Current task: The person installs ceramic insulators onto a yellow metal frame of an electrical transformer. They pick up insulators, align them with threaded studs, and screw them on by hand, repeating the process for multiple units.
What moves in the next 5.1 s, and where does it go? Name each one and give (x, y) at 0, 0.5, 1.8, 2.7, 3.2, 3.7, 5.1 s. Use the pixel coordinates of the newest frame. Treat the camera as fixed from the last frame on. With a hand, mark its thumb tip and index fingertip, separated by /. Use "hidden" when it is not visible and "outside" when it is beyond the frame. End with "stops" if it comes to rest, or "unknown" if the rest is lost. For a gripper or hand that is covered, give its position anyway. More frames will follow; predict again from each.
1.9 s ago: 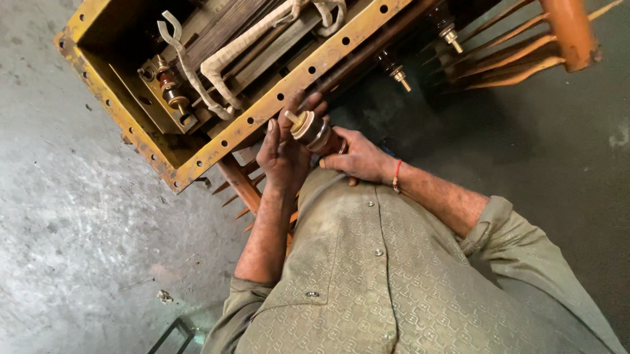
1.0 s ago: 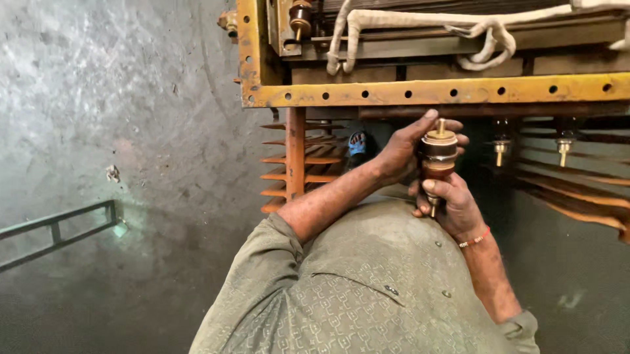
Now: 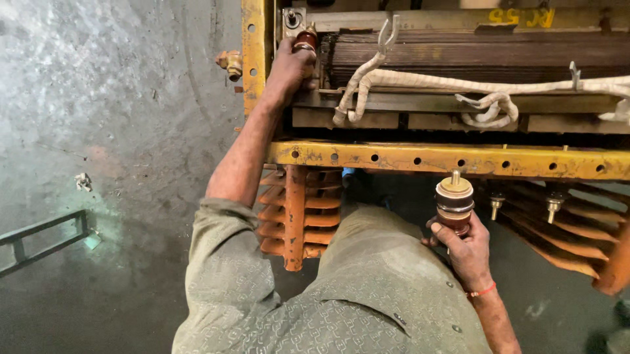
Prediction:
brown ceramic insulator with brass stud: (454, 208) (360, 113) (270, 67) (293, 61) (294, 67) (296, 67) (291, 46)
brown ceramic insulator with brass stud: (305, 45) (270, 82) (270, 102) (280, 100) (280, 104) (285, 101) (255, 114)
left hand: (311, 54)/(301, 37) (238, 104)/(269, 58) (257, 133)/(252, 91) (263, 127)/(266, 85) (263, 129)/(268, 91) (266, 126)/(274, 90) (246, 135)/(244, 100)
right hand: (436, 228)/(439, 215) (372, 130)/(367, 122) (291, 98)/(278, 84) (308, 105)/(296, 87) (309, 110)/(297, 93) (312, 107)/(301, 92) (291, 64)/(305, 59)

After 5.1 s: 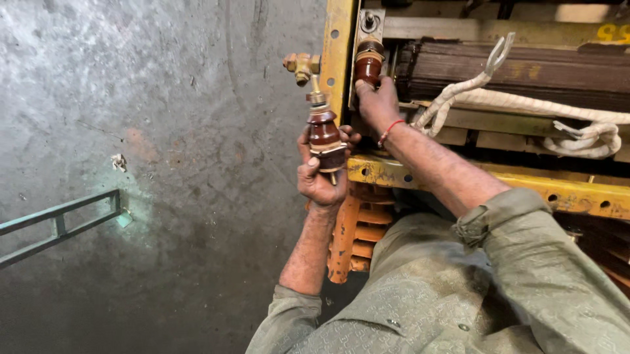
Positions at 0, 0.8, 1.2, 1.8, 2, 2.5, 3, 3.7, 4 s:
brown ceramic insulator with brass stud: (368, 65) (376, 83) stops
brown ceramic insulator with brass stud: (325, 136) (465, 220) (476, 242) (494, 270) (485, 271) (507, 295) outside outside outside
left hand: (315, 158)/(315, 120) (457, 240)/(474, 183) (521, 238)/(522, 224) (543, 262)/(556, 257) (507, 266)/(509, 241) (488, 270)/(516, 260) outside outside outside/(537, 344)
right hand: (360, 78)/(374, 73) (453, 248)/(432, 227) (444, 256)/(446, 242) (469, 274)/(453, 262) (463, 260)/(482, 266) (482, 291)/(500, 299) outside outside outside

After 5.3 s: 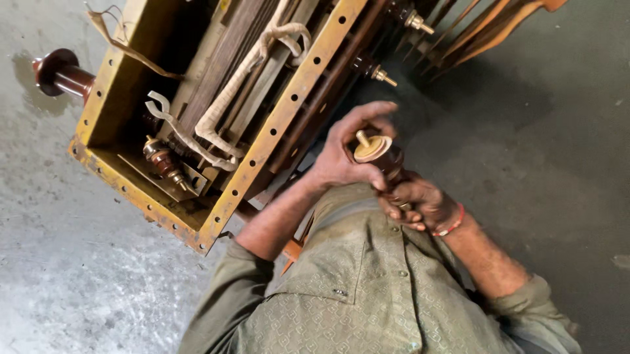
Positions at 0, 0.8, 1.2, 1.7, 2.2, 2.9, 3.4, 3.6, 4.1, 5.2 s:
brown ceramic insulator with brass stud: (383, 163) (368, 160) (381, 151) (400, 142) (424, 109) (392, 133) (384, 149) (383, 158) (382, 153) (390, 153)
left hand: (376, 186)/(393, 106) (361, 115)/(370, 108) (333, 109)/(350, 72) (357, 136)/(370, 87) (346, 136)/(356, 90) (355, 119)/(353, 77) (343, 110)/(360, 123) (344, 116)/(360, 128) (338, 126)/(353, 130) (369, 155)/(375, 134)
right hand: (397, 191)/(378, 190) (361, 177)/(360, 153) (382, 171)/(390, 155) (393, 161)/(400, 144) (409, 138)/(420, 123) (388, 152)/(394, 130) (387, 163)/(389, 140) (388, 171)/(386, 148) (384, 168)/(385, 146) (400, 166)/(402, 142)

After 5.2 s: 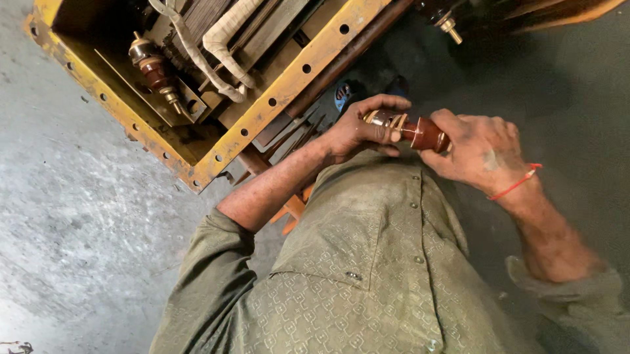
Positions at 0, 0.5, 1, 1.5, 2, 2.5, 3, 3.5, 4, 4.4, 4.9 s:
brown ceramic insulator with brass stud: (421, 134) (418, 143) (424, 150) (430, 134) (409, 114) (393, 98) (398, 88) (414, 87) (404, 86) (399, 84) (409, 86)
dark ceramic insulator cap with brass nut: (379, 123) (388, 133) (397, 136) (384, 139) (364, 135) (306, 59) hidden hidden hidden hidden hidden
left hand: (398, 132)/(408, 105) (398, 154)/(402, 119) (411, 161)/(414, 125) (389, 154)/(416, 111) (367, 136)/(380, 119) (311, 56)/(311, 41) (367, 53)/(369, 49) (404, 42)/(405, 52) (391, 52)/(396, 48) (392, 55)/(403, 41) (397, 41)/(397, 29)
right hand: (428, 152)/(440, 124) (402, 154)/(411, 124) (408, 159)/(420, 129) (416, 150)/(424, 117) (400, 128)/(412, 90) (388, 111)/(397, 87) (384, 102)/(403, 82) (408, 103)/(431, 74) (401, 101)/(423, 81) (406, 94)/(431, 71) (428, 98)/(428, 91)

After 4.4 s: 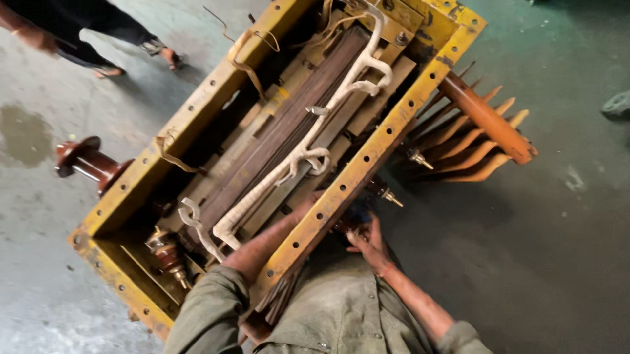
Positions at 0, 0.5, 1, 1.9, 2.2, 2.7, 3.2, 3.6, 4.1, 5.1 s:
left hand: (334, 207)/(340, 196) (335, 198)/(334, 190) (326, 198)/(331, 189) (325, 199)/(332, 190) (322, 195)/(329, 187) (324, 197)/(331, 190) (325, 196)/(332, 189) (323, 199)/(330, 191) (323, 199)/(331, 191) (312, 193)/(316, 192)
right hand: (353, 230)/(366, 211) (370, 230)/(370, 224) (376, 219)/(368, 229) (372, 225)/(365, 233) (376, 220)/(366, 239) (373, 226)/(371, 230) (375, 223)/(369, 238) (380, 224)/(365, 243) (372, 226)/(369, 232) (363, 226)/(358, 232)

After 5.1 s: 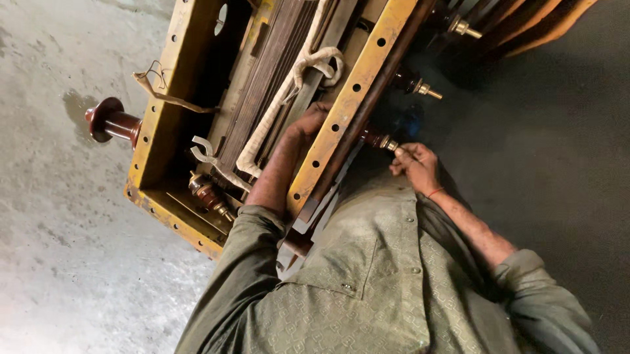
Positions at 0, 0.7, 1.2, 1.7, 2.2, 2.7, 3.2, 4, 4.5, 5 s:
brown ceramic insulator with brass stud: (376, 139) (377, 142) (378, 144) (381, 147) (379, 147) (384, 155) (391, 160) (438, 179) hidden hidden
left hand: (340, 115)/(347, 114) (343, 118)/(339, 127) (338, 126)/(335, 121) (350, 125)/(353, 117) (349, 138)/(353, 121) (352, 144)/(356, 131) (352, 144)/(359, 133) (363, 149)/(369, 134) (357, 144)/(352, 129) (359, 144)/(355, 136)
right hand: (403, 145)/(399, 152) (406, 148)/(399, 161) (414, 148)/(403, 175) (411, 153)/(403, 168) (408, 156)/(403, 164) (415, 157)/(411, 179) (415, 157)/(410, 179) (433, 180)/(437, 189) (457, 208)/(454, 189) (479, 217)/(489, 212)

